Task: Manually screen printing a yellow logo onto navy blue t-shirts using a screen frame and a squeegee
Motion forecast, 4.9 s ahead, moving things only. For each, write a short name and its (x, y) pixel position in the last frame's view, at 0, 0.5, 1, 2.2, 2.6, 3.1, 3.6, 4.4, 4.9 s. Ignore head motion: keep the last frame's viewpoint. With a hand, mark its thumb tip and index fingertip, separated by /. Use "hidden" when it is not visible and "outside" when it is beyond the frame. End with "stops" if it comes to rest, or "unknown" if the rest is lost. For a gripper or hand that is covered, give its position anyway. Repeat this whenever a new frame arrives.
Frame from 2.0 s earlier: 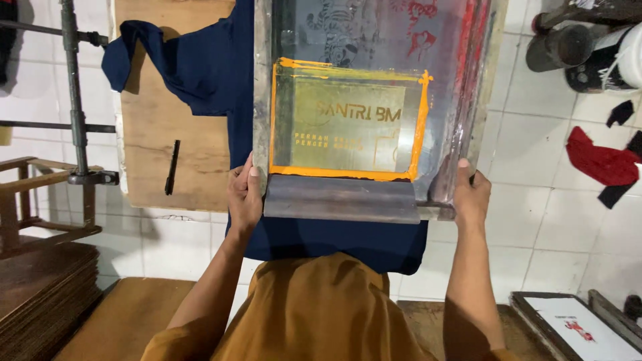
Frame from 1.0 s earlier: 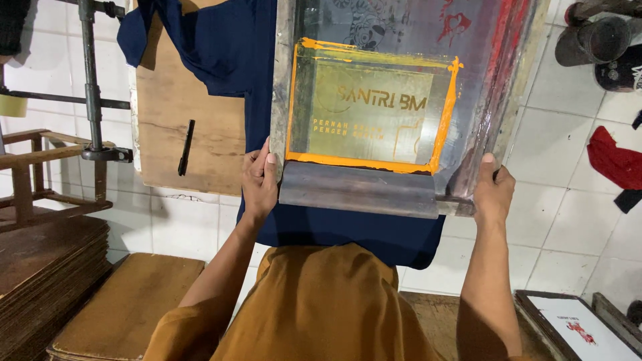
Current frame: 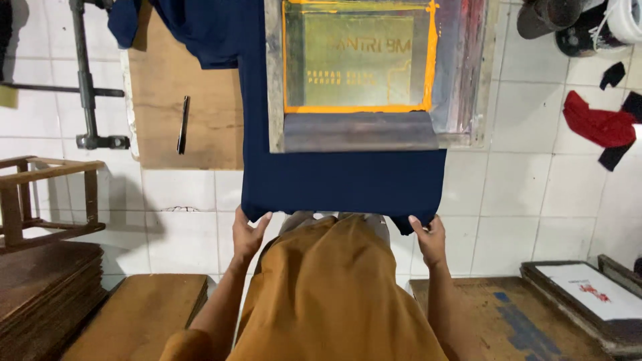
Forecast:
screen printing frame: (379, 42) (379, 42) (379, 42) (379, 42) (383, 33) (383, 43) (389, 30) (400, 19) (398, 23)
metal squeegee: (359, 131) (359, 131) (359, 131) (359, 131) (359, 131) (359, 131) (358, 133) (379, 58) (377, 62)
left hand: (268, 214)/(250, 203) (243, 227)/(240, 224) (241, 240)/(240, 238) (263, 152)/(255, 132) (275, 108)/(269, 83) (275, 103)/(267, 78) (274, 104)/(268, 80) (273, 99)/(267, 75) (272, 98)/(266, 74)
right hand: (413, 218)/(421, 210) (428, 231)/(426, 226) (432, 244)/(445, 230) (474, 159)/(477, 156) (473, 144)/(484, 140) (475, 152)/(484, 147) (348, 153)/(351, 117) (370, 61)/(370, 47) (367, 49)/(356, 41)

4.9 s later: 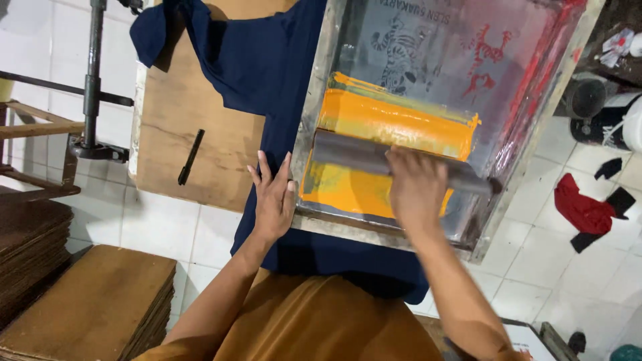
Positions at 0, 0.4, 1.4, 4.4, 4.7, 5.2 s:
screen printing frame: (433, 102) (432, 100) (425, 104) outside (488, 179) (425, 108)
metal squeegee: (403, 163) (396, 176) (367, 219) (377, 226) stops
left hand: (289, 179)/(289, 153) (291, 179)/(289, 153) (288, 178)/(291, 152) (402, 338)/(415, 304) (321, 233)/(327, 209) (291, 184)/(292, 161)
right hand: (398, 160)/(390, 148) (390, 181)/(382, 168) (387, 225)/(413, 204) unknown

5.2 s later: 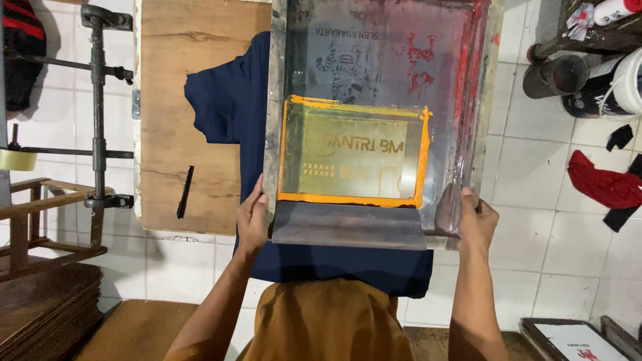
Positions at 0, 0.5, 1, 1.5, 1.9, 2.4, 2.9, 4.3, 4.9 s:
screen printing frame: (377, 108) (378, 107) (375, 113) (379, 115) (375, 112) (376, 116) (374, 112) (375, 102) (373, 93)
metal squeegee: (348, 226) (348, 226) (348, 226) (348, 226) (348, 226) (348, 226) (348, 226) (362, 99) (366, 105)
right hand: (466, 195)/(460, 209) (466, 194)/(460, 202) (466, 186)/(471, 207) (465, 187)/(465, 202) (462, 187)/(457, 197) (464, 187)/(461, 197) (464, 189)/(461, 196) (355, 114)/(359, 100) (360, 126)/(349, 108)

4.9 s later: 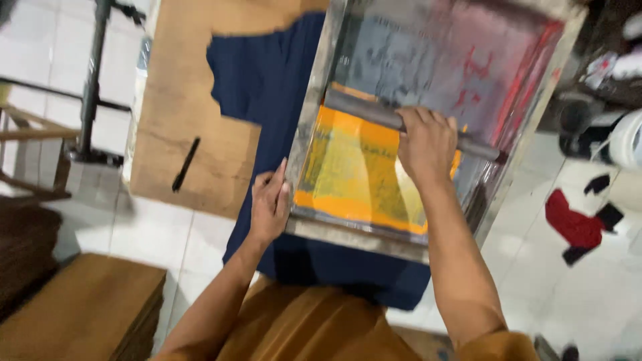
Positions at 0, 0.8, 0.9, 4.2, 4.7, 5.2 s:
screen printing frame: (426, 115) (423, 132) (417, 135) outside (446, 178) (424, 145)
metal squeegee: (413, 124) (391, 172) (380, 211) (365, 258) stops
left hand: (282, 189)/(282, 165) (281, 189)/(281, 166) (280, 189)/(281, 166) outside/(401, 325) (293, 234)/(294, 212) (289, 213)/(284, 191)
right hand: (399, 144)/(394, 124) (387, 180)/(378, 165) (372, 218)/(365, 205) outside (495, 279)/(491, 280) (484, 246)/(476, 250)

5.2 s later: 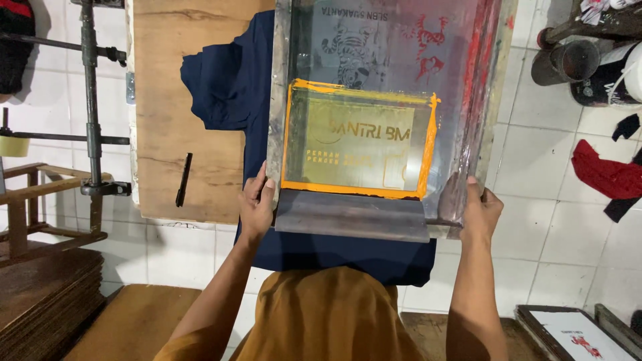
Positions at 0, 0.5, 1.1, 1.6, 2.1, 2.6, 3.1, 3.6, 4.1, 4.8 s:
screen printing frame: (385, 95) (384, 94) (382, 95) (382, 97) (383, 104) (379, 103) (374, 101) (378, 95) (379, 82) (376, 91)
metal squeegee: (351, 216) (351, 216) (351, 216) (351, 216) (351, 216) (351, 210) (372, 176) (376, 77) (382, 91) (376, 113)
left hand: (267, 182)/(260, 164) (269, 178)/(262, 160) (268, 179)/(266, 162) (266, 180)/(264, 160) (267, 179)/(264, 160) (265, 177)/(261, 158) (263, 175)/(261, 155) (265, 174)/(262, 155) (262, 169)/(257, 149) (261, 171)/(257, 151)
right hand: (473, 186)/(467, 193) (470, 176)/(465, 184) (471, 173)/(483, 201) (469, 179)/(464, 187) (472, 178)/(466, 189) (343, 226)/(361, 196) (355, 187)/(353, 170) (363, 81)/(375, 69) (368, 99)/(359, 83) (362, 119)/(353, 104)

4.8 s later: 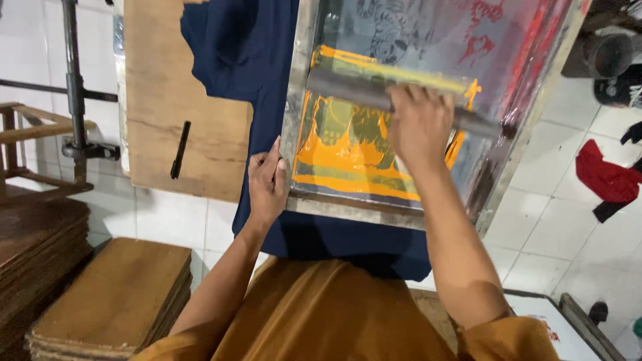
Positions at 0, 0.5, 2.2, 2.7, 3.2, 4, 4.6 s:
screen printing frame: (421, 85) (419, 87) outside outside (585, 340) (410, 83) (406, 75)
metal squeegee: (408, 104) (362, 202) (428, 345) stops
left hand: (279, 161)/(275, 138) (277, 164)/(277, 141) (395, 337)/(403, 305) (410, 346)/(419, 315) (395, 339)/(406, 302) (263, 165)/(263, 142) (264, 158)/(262, 137)
right hand: (396, 114)/(390, 96) (349, 234)/(357, 205) unknown

